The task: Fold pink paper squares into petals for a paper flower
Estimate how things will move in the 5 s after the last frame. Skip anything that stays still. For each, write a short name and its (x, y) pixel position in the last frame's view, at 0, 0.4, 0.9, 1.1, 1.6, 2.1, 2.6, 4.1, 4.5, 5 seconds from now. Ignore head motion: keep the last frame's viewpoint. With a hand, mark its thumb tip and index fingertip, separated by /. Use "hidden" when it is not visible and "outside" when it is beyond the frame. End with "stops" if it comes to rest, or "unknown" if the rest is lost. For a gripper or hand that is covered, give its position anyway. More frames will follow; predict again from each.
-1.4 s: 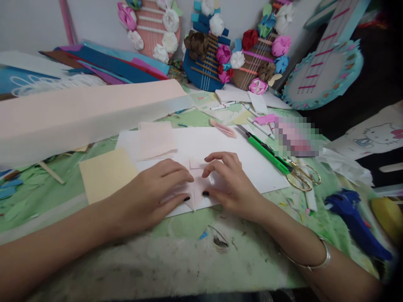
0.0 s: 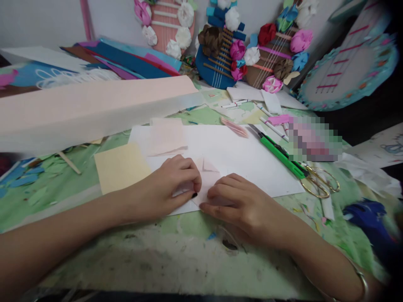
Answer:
left hand: (195, 190)/(196, 194) (191, 195)/(194, 194) (178, 186)/(190, 186) (180, 180)/(187, 184) (191, 196)/(202, 205) (191, 206)/(203, 212) (194, 210)/(210, 214) (191, 209)/(202, 216) (193, 200)/(202, 202) (199, 211)/(210, 203)
right hand: (215, 214)/(202, 211) (213, 213)/(202, 211) (215, 215)/(205, 214) (216, 214)/(205, 214) (223, 192)/(210, 193) (218, 193)/(215, 194) (219, 192)/(217, 194) (216, 193)/(215, 194) (215, 193)/(215, 193) (217, 189)/(216, 190)

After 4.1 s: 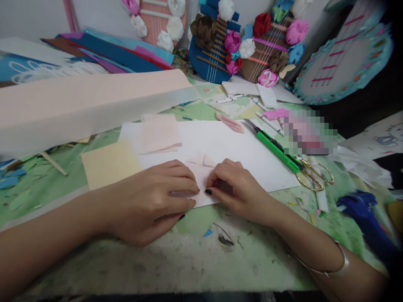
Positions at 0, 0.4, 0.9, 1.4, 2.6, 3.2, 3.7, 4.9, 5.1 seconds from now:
pink paper square: (201, 176) (200, 178) (201, 170) (200, 180) (201, 166) stops
left hand: (185, 208)/(197, 214) (187, 198)/(196, 199) (193, 209)/(204, 200) (186, 183)/(197, 184) (189, 176)/(195, 180) (185, 174)/(190, 182) (185, 175)/(184, 179) (185, 176)/(194, 177) (185, 176)/(198, 182)
right hand: (212, 190)/(210, 191) (211, 190)/(210, 190) (212, 186)/(211, 187) (222, 179)/(214, 177) (220, 176)/(214, 170) (222, 177)/(219, 178) (220, 176)/(219, 177) (219, 172)/(215, 171) (219, 174)/(208, 176)

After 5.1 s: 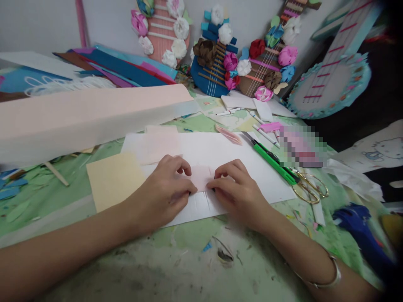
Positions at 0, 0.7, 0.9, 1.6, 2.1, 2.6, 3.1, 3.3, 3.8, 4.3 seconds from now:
pink paper square: (201, 178) (201, 176) (201, 176) (203, 178) (203, 178) (204, 180) (207, 204) (205, 190) (201, 182) (201, 182)
left hand: (186, 187)/(198, 194) (187, 200)/(200, 194) (189, 200)/(201, 195) (185, 198)/(192, 200) (183, 196)/(182, 203) (190, 208)/(204, 200) (195, 223)/(203, 191) (203, 246)/(204, 218) (192, 198)/(192, 198) (186, 193)/(186, 198)
right hand: (218, 186)/(208, 188) (216, 201)/(203, 193) (216, 200)/(205, 194) (225, 199)/(218, 204) (229, 200)/(225, 209) (218, 204)/(212, 204) (235, 194)/(214, 192) (231, 193)/(215, 192) (221, 188)/(213, 187) (220, 187)/(214, 190)

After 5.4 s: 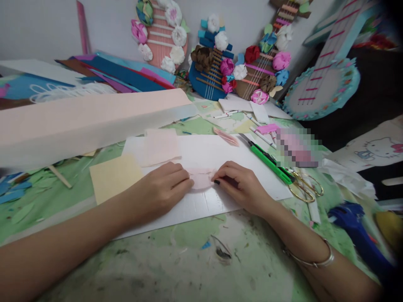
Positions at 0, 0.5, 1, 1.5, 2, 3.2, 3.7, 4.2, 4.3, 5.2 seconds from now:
left hand: (188, 188)/(192, 190) (187, 186)/(194, 185) (185, 185)/(186, 190) (187, 184)/(184, 189) (186, 185)/(184, 190) (187, 196)/(191, 197) (188, 196)/(197, 195) (189, 195)/(195, 196) (188, 196)/(193, 199) (184, 194)/(187, 197)
right hand: (220, 180)/(212, 182) (218, 182)/(211, 185) (216, 183)/(215, 184) (218, 183)/(216, 185) (218, 184)/(217, 185) (215, 196)/(204, 189) (218, 199)/(208, 195) (223, 196)/(219, 202) (225, 196)/(222, 203) (219, 198)/(218, 201)

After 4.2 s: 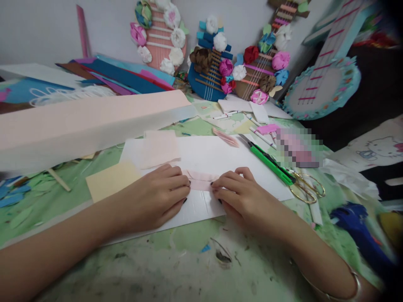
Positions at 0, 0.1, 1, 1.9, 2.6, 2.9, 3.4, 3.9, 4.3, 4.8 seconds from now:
left hand: (188, 197)/(194, 198) (187, 199)/(192, 201) (183, 196)/(186, 199) (195, 189)/(193, 181) (192, 184)/(193, 185) (197, 189)/(203, 175) (204, 184)/(202, 185) (204, 188)/(206, 185) (203, 186)/(203, 188) (203, 186)/(203, 187)
right hand: (223, 198)/(219, 204) (224, 198)/(222, 205) (218, 200)/(217, 203) (213, 192)/(217, 186) (211, 193)/(208, 179) (213, 187)/(216, 185) (211, 189)/(212, 183) (212, 185)/(213, 184) (215, 185)/(213, 183) (215, 181)/(212, 184)

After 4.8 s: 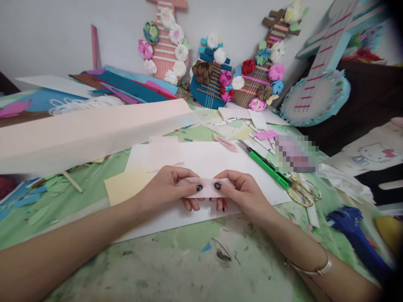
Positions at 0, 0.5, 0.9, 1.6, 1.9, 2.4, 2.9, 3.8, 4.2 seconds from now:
pink paper square: (208, 187) (209, 186) (210, 186) (206, 184) (206, 182) (208, 183) (211, 183) (211, 180) (212, 179)
left hand: (205, 188)/(204, 189) (195, 188)/(202, 183) (194, 190)/(201, 186) (203, 184)/(201, 177) (201, 184)/(198, 180) (206, 185)/(200, 186) (208, 187)/(203, 189) (205, 183)/(205, 187) (204, 186)/(201, 186)
right hand: (216, 184)/(213, 186) (225, 188)/(220, 184) (224, 191)/(223, 186) (216, 184)/(215, 183) (216, 183)/(215, 180) (217, 182)/(215, 173) (213, 184)/(210, 189) (220, 173)/(217, 186) (221, 173)/(216, 189)

